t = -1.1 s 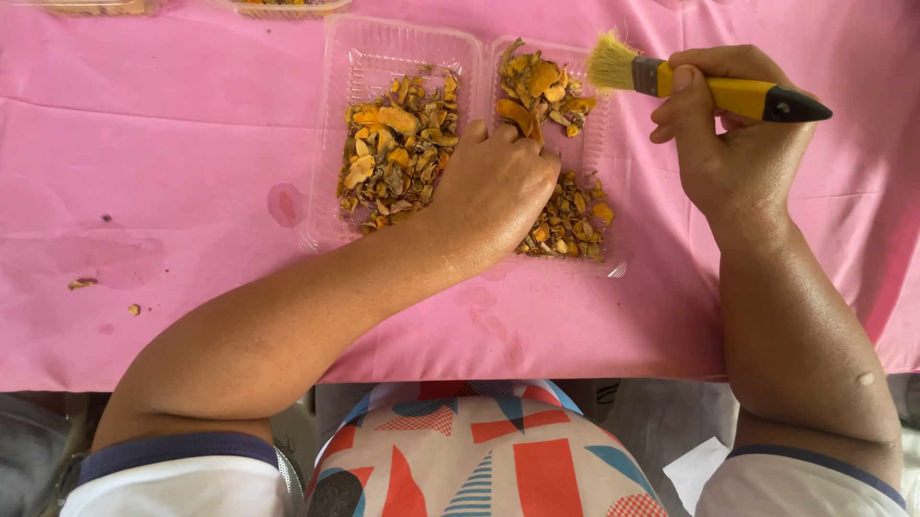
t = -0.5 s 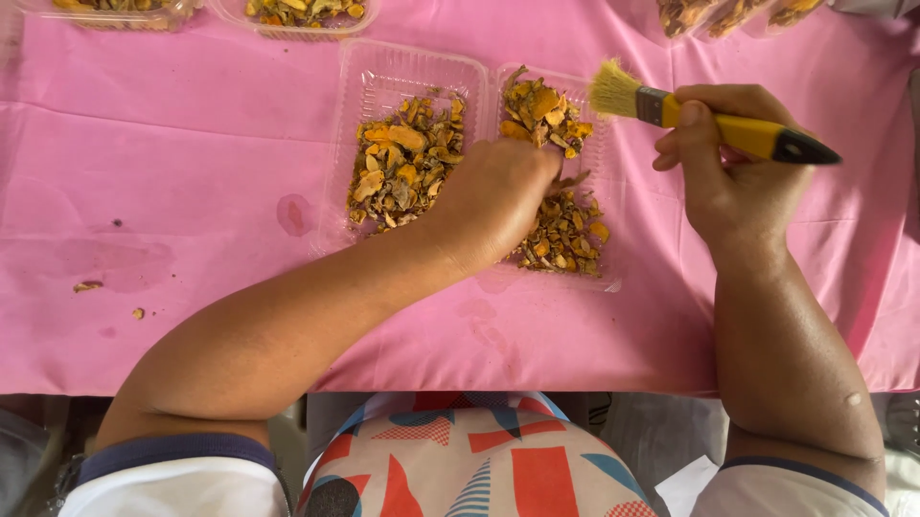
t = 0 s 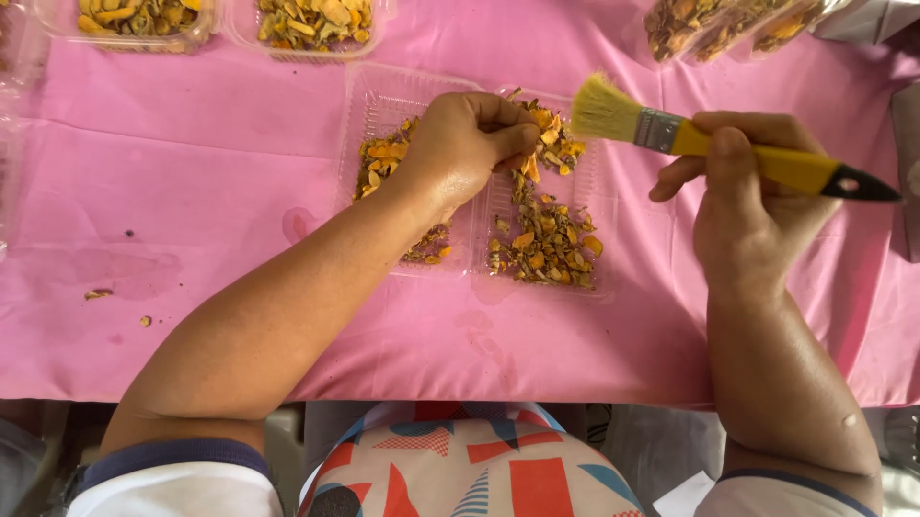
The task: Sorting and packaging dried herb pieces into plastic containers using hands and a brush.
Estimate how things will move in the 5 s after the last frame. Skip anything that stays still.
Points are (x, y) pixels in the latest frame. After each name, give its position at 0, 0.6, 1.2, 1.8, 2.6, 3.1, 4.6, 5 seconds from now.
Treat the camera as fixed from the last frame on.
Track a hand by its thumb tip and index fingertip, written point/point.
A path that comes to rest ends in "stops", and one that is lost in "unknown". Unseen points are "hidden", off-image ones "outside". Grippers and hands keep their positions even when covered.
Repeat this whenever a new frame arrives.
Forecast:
yellow paintbrush with black tip: (733, 149) (728, 121) (720, 130) (741, 132) (725, 136) (726, 137) (631, 187) (667, 216)
left hand: (542, 133)/(539, 133) (509, 136)/(513, 146) (539, 239)/(550, 249) (534, 239)/(540, 241) (508, 239)/(519, 251) (509, 241)/(522, 253) (452, 239)/(485, 249) (478, 227)/(492, 234)
right hand: (710, 134)/(691, 130) (711, 93)/(701, 111) (692, 103)/(692, 131) (710, 105)/(693, 115) (700, 110)/(684, 123) (696, 113)/(680, 125) (605, 182)/(597, 173) (622, 212)/(614, 207)

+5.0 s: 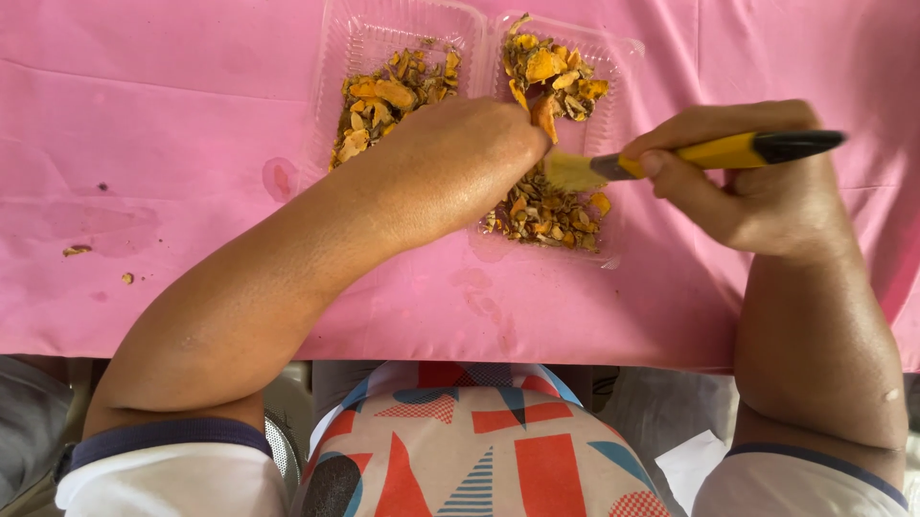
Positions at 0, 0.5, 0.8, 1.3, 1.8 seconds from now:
yellow paintbrush with black tip: (693, 157) (702, 146) (666, 133) (705, 101) (732, 94)
left hand: (477, 174)/(492, 182) (473, 146)/(481, 157) (464, 155)/(479, 165) (504, 171)/(505, 180) (500, 177)/(504, 194)
right hand: (641, 154)/(631, 148) (655, 139)/(651, 147) (628, 126)/(619, 122) (663, 87)/(652, 85) (695, 72)/(679, 71)

